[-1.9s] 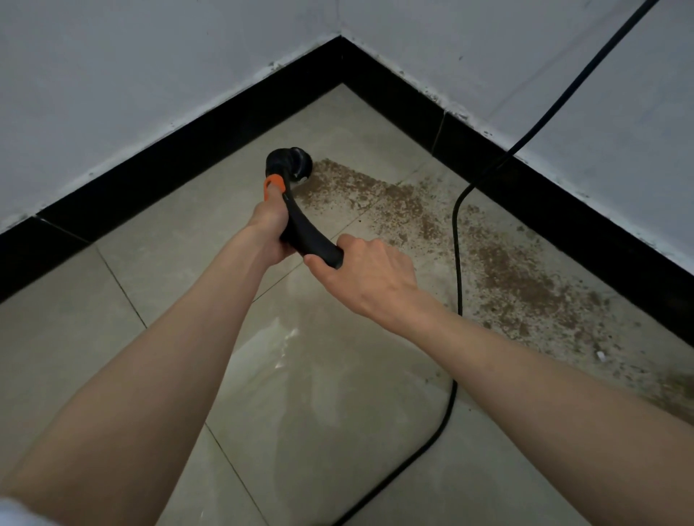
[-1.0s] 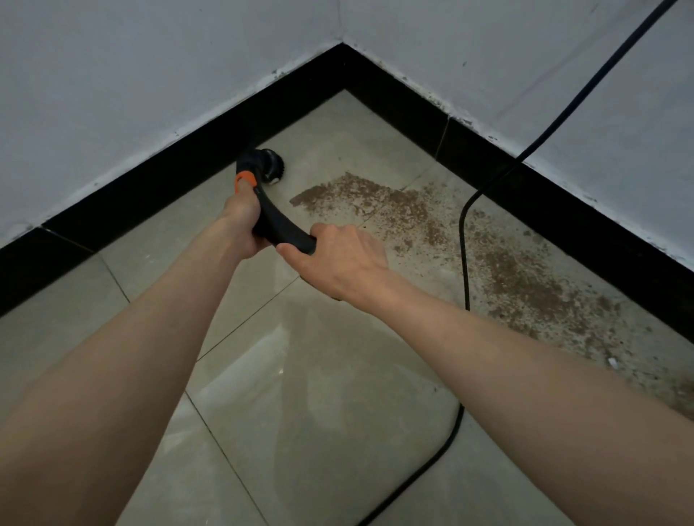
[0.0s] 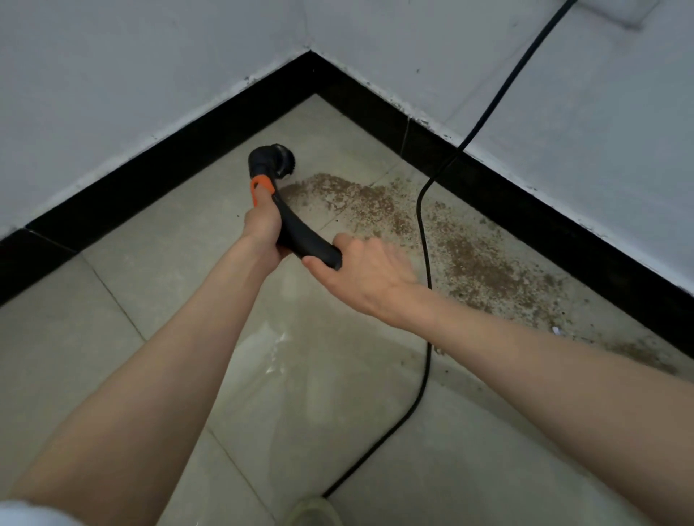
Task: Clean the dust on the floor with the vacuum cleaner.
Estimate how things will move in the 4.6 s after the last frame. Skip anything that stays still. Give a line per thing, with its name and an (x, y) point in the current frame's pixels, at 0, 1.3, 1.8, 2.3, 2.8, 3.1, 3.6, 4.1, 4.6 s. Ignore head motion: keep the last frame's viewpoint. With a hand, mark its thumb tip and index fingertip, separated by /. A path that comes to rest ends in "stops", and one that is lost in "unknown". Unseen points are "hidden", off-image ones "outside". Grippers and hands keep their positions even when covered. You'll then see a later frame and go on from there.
black vacuum hose wand with orange collar and brush nozzle: (294, 232) (317, 243) (354, 228) (306, 281) (336, 247) (330, 231) (342, 292) (373, 275) (394, 240)
left hand: (268, 179)/(285, 207) (292, 199)/(308, 226) (338, 177)/(348, 209) (271, 234)/(288, 259) (308, 199)/(322, 227) (308, 180)/(322, 212) (310, 242)/(325, 266) (340, 229)/(354, 252) (371, 196)/(377, 221)
right hand: (306, 251)/(339, 255) (332, 261)/(359, 267) (365, 243)/(392, 254) (324, 302)/(355, 304) (347, 266)/(373, 273) (341, 246)/(365, 256) (362, 315)/(392, 317) (395, 296)/(424, 300) (410, 261)/(435, 268)

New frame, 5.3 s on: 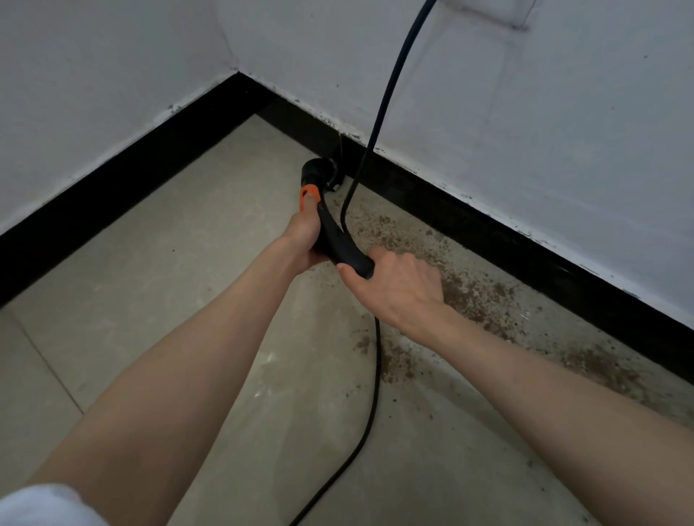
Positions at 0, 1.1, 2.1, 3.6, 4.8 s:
black vacuum hose wand with orange collar and brush nozzle: (334, 240) (331, 351) (368, 266) (443, 342) (487, 458)
left hand: (314, 190)/(329, 217) (291, 299)/(311, 316) (348, 221)/(359, 244) (431, 275)/(432, 307) (429, 367)/(400, 355)
right hand: (340, 259)/(370, 265) (353, 392)/(383, 390) (381, 292)/(407, 297) (456, 383)/(491, 394) outside

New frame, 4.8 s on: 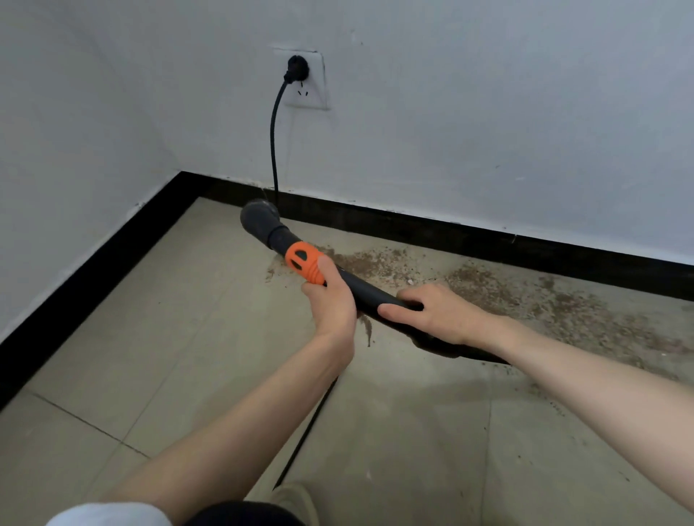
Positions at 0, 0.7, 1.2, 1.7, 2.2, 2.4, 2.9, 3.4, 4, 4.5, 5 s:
black vacuum hose wand with orange collar and brush nozzle: (362, 292) (335, 270) (293, 323) (303, 312) (310, 278) (319, 275) (370, 278) (384, 283) (319, 326) (333, 325) (329, 286)
left hand: (322, 260)/(319, 277) (305, 236)/(318, 252) (257, 299)/(274, 312) (272, 285)/(289, 300) (287, 246)/(305, 263) (298, 242)/(316, 259) (347, 244)/(358, 267) (356, 247)/(367, 268) (274, 297)/(291, 311) (292, 299)/(311, 311) (305, 253)/(324, 271)
right hand: (374, 305)/(405, 323) (347, 285)/(363, 293) (305, 326)/(324, 325) (314, 317)/(334, 316) (313, 284)/(332, 289) (322, 282)/(340, 288) (378, 286)/(397, 289) (396, 292)/(413, 294) (331, 330)/(348, 328) (345, 331)/(363, 329) (335, 294)/(355, 303)

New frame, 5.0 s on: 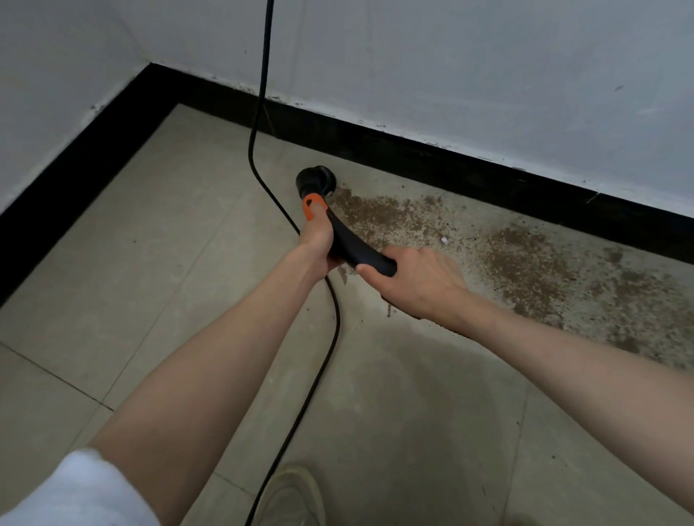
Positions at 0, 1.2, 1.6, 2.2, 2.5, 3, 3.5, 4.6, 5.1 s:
black vacuum hose wand with orange collar and brush nozzle: (349, 245) (374, 290) (385, 258) (353, 329) (354, 374) (385, 401) (425, 418) (393, 346) (394, 301)
left hand: (319, 197)/(341, 221) (332, 245)/(348, 263) (356, 206)/(371, 233) (301, 278)/(322, 295) (307, 329)/(328, 344) (330, 356)/(359, 377) (373, 375)/(405, 399) (356, 314)/(382, 331) (365, 272)/(384, 289)
right hand: (359, 261)/(384, 274) (393, 309)/(410, 305) (400, 273)/(425, 283) (373, 350)/(392, 340) (368, 397)/(390, 388) (400, 430)/(427, 420) (437, 441)/(472, 430) (401, 366)/(436, 359) (399, 316)/(434, 317)

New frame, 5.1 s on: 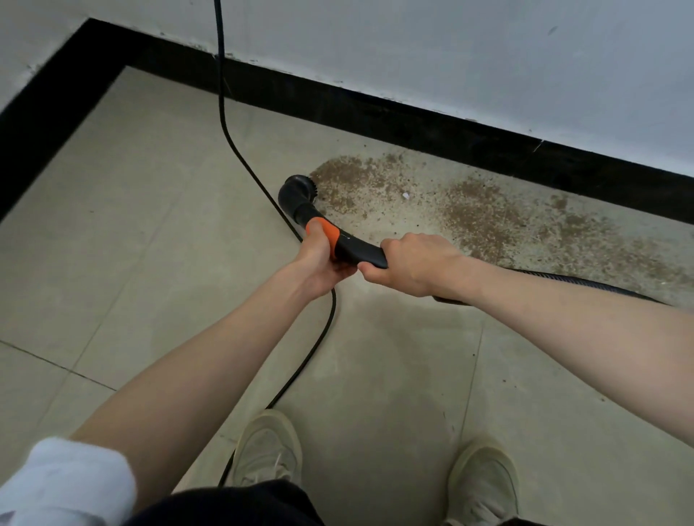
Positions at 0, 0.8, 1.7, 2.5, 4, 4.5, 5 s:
black vacuum hose wand with orange collar and brush nozzle: (355, 248) (351, 187) (419, 239) (488, 257) (367, 310) (377, 273) (380, 234)
left hand: (326, 223)/(346, 238) (331, 158)/(348, 181) (399, 189)/(407, 215) (473, 202)/(468, 230) (324, 260)/(340, 278) (341, 223)/(352, 238) (352, 183)/(363, 208)
right hand: (359, 260)/(393, 261) (349, 192)/(379, 205) (432, 268)/(453, 278) (506, 286)/(528, 298) (391, 338)/(415, 341) (398, 298)/(421, 307) (392, 254)/(412, 268)

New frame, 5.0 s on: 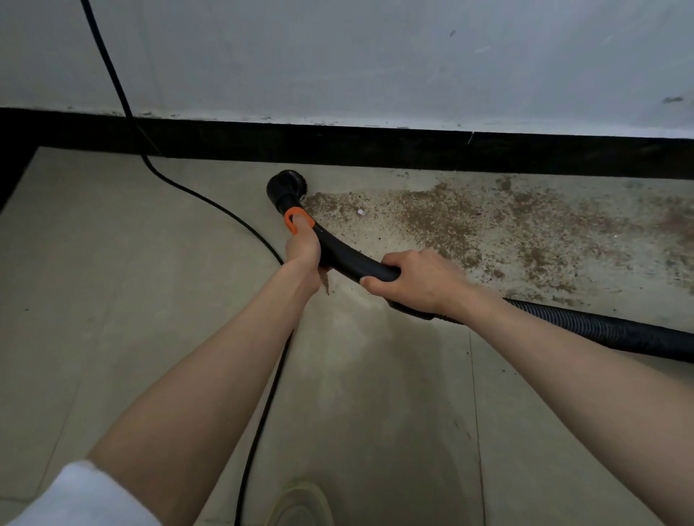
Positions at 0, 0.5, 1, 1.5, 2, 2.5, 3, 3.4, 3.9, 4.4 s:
black vacuum hose wand with orange collar and brush nozzle: (344, 258) (361, 249) (344, 277) (334, 335) (332, 340) (354, 368) (384, 386) (378, 386) (415, 426) (431, 449)
black power cord: (255, 232) (255, 232) (234, 267) (181, 295) (205, 305) (233, 289) stops
left hand: (304, 214)/(321, 235) (307, 247)/(322, 270) (226, 311)/(222, 309) (183, 334)/(180, 323) (195, 340)/(195, 330) (305, 336)/(325, 342) (330, 329)/(350, 344) (337, 318)/(355, 332) (356, 363)/(371, 373) (367, 391)/(385, 399)
right hand: (361, 276)/(385, 284) (366, 267)/(390, 267) (344, 298)/(364, 286) (330, 351)/(352, 329) (331, 358)/(356, 335) (349, 393)/(381, 375) (406, 427)/(442, 423) (393, 431)/(432, 426) (444, 473)/(470, 456) (466, 492)/(507, 487)

